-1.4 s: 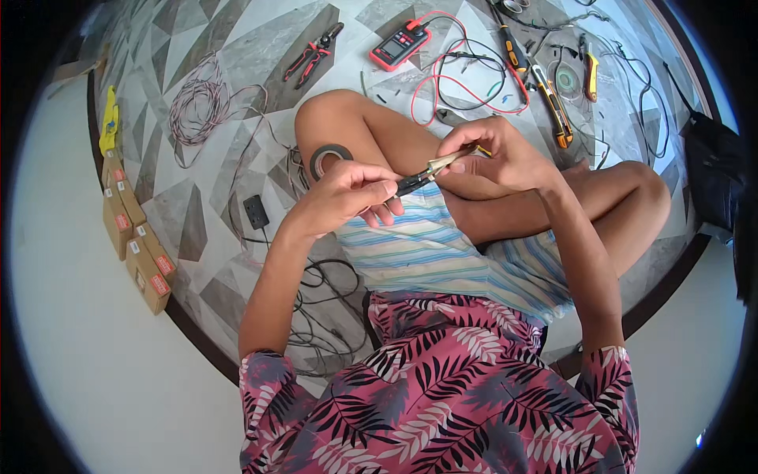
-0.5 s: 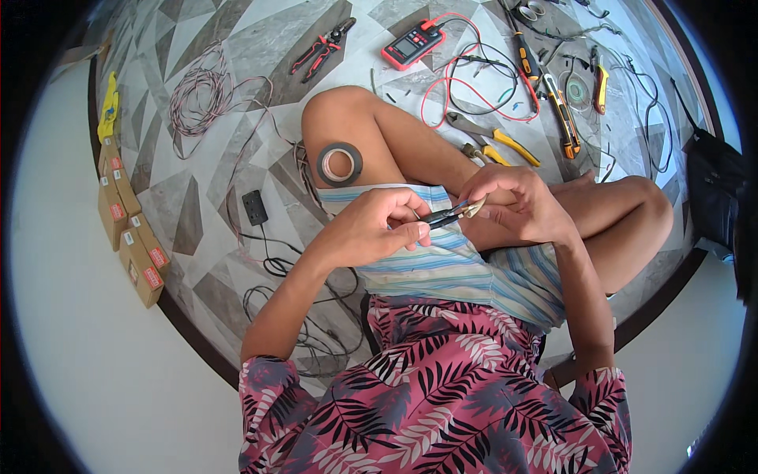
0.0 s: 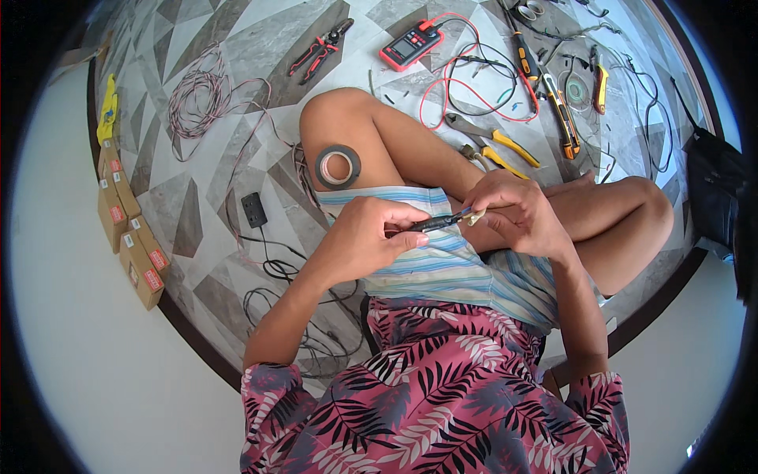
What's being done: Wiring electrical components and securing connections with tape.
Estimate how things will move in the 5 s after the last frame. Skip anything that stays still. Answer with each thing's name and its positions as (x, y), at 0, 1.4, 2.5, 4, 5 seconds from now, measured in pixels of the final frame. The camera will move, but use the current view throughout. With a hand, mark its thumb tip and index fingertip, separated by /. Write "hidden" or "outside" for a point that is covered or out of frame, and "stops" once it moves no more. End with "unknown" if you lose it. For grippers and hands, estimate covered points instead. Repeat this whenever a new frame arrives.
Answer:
spliced cable with beige plug: (436, 223) (403, 229) (421, 236) (421, 217) (432, 218)
left hand: (424, 237)/(425, 225) (393, 240)/(398, 226) (415, 242)/(414, 227) (416, 213)/(425, 202) (414, 200)/(417, 206)
right hand: (483, 217)/(479, 208) (467, 226)/(460, 209) (476, 240)/(479, 236) (464, 218)/(461, 211) (500, 222)/(503, 216)

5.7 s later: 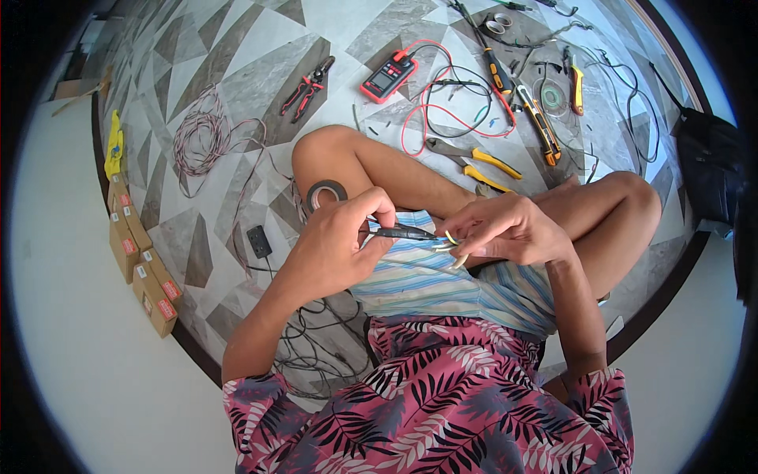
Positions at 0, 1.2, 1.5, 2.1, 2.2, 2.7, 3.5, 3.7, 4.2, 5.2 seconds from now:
spliced cable with beige plug: (407, 233) (419, 240) (419, 245) (421, 247) (422, 243) (425, 238) (413, 263) (413, 260) (415, 259) (409, 247)
left hand: (386, 242)/(379, 228) (408, 245)/(393, 243) (410, 250)/(400, 248) (397, 233)/(405, 233) (401, 242)/(407, 237) (395, 240)/(402, 232) (393, 267)/(397, 264) (392, 262)/(396, 259) (388, 261)/(397, 259) (407, 254)/(400, 245)
right hand: (474, 256)/(456, 251) (469, 250)/(467, 254) (472, 262)/(474, 268) (471, 263)/(470, 264) (474, 261)/(474, 262) (478, 249)/(476, 257) (470, 275)/(470, 282) (471, 274)/(471, 279) (458, 239)/(449, 256) (423, 247)/(415, 253)

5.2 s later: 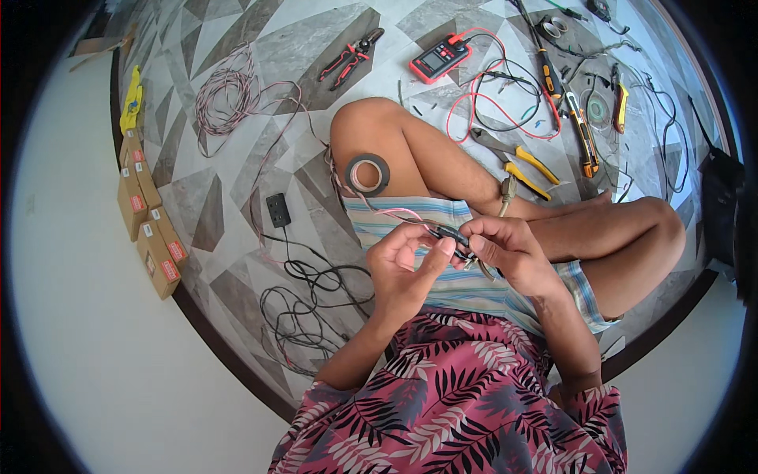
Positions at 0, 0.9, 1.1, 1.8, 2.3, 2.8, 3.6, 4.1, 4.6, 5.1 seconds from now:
spliced cable with beige plug: (452, 238) (442, 229) (442, 223) (454, 224) (460, 221) (490, 213) (472, 197) stops
left hand: (451, 245)/(444, 234) (448, 237)/(438, 215) (428, 221)/(421, 201) (440, 227)/(439, 208) (461, 230)/(454, 201) (421, 216)/(409, 179) (409, 179)/(398, 199) (467, 215)/(469, 197) (464, 207)/(461, 196) (479, 203)/(466, 178)
right hand: (466, 240)/(455, 244) (467, 250)/(458, 234) (470, 270)/(460, 230) (462, 236)/(467, 214) (467, 235)/(473, 211) (497, 223)/(496, 205) (484, 209)/(486, 194) (478, 226)/(482, 207) (479, 221)/(480, 200) (481, 213)/(482, 188)

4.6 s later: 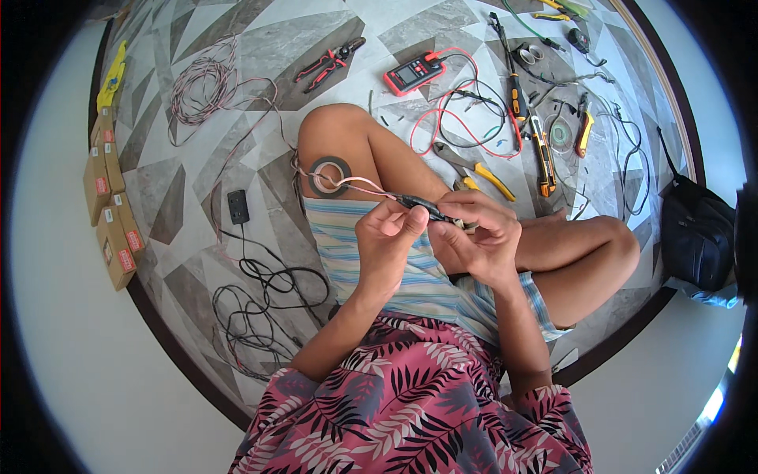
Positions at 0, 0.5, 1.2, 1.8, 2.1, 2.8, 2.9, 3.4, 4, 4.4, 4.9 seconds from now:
spliced cable with beige plug: (426, 209) (431, 206) (450, 209) (448, 209) (435, 210) (429, 215) (429, 216) (429, 222) (437, 222) stops
left hand: (421, 213)/(420, 203) (437, 211)/(426, 187) (308, 209)/(303, 208) (422, 214)/(442, 194) (424, 214)/(431, 198) (417, 217)/(425, 202) (416, 218)/(424, 203) (417, 227)/(431, 210) (428, 229)/(438, 209) stops
right hand: (435, 228)/(438, 208) (438, 221)/(441, 196) (464, 218)/(460, 197) (454, 226)/(466, 204) (455, 225)/(453, 205) (456, 241)/(469, 213) (455, 242)/(470, 219) (460, 241)/(461, 237) (464, 245)/(466, 236) (463, 244)/(470, 231) (473, 242)/(474, 228)

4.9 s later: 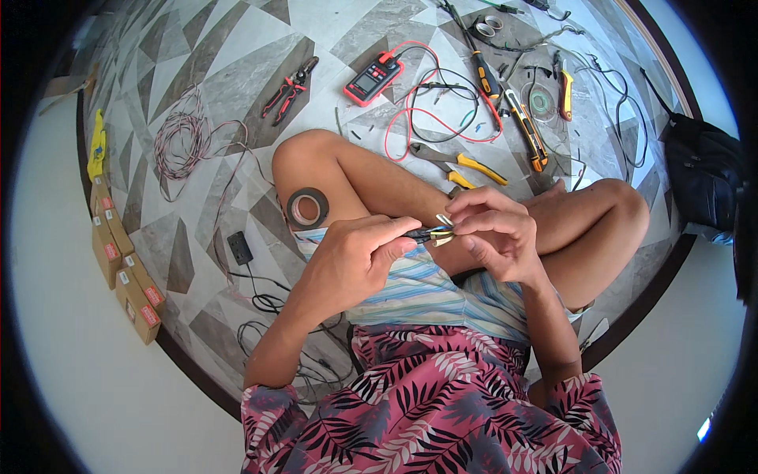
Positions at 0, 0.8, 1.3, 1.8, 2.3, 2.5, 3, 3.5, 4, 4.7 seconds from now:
left hand: (409, 245)/(415, 220) (410, 243)/(413, 220) (411, 241)/(414, 221) (409, 238)/(413, 218) (406, 229)/(410, 216) (404, 234)/(410, 216) (407, 244)/(414, 227) (410, 242)/(413, 226) (406, 243)/(415, 225) (424, 253)/(435, 218)
right hand: (460, 245)/(458, 230) (455, 240)/(449, 227) (457, 237)/(448, 226) (445, 241)/(441, 214) (443, 239)/(440, 215) (448, 240)/(448, 220) (456, 241)/(451, 236) (454, 247)/(446, 239) (452, 243)/(446, 225) (451, 238)/(442, 225)

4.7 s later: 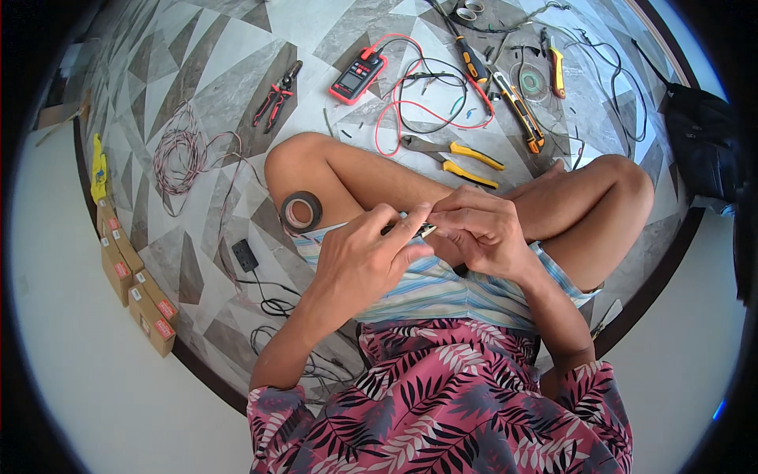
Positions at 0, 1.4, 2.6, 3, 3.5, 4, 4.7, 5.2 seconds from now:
spliced cable with beige plug: (409, 229) (391, 221) (349, 234) (362, 220) (374, 221) (371, 231) stops
black electrical tape roll: (301, 211) (301, 211) (298, 214) (409, 207) (425, 240) (423, 242) (435, 228) (431, 222)
left hand: (418, 248)/(426, 211) (396, 226)/(393, 208) (375, 237)/(369, 233) (360, 232)/(368, 219) (398, 237)/(395, 226) (395, 245)/(396, 237) (385, 229)/(388, 221) (377, 230)/(382, 212)
right hand: (444, 230)/(433, 218) (423, 220)/(413, 210) (327, 203)/(304, 201) (422, 235)/(427, 221) (406, 271)/(422, 249) (407, 274)/(420, 249) (454, 221)/(432, 223) (454, 214)/(418, 210)

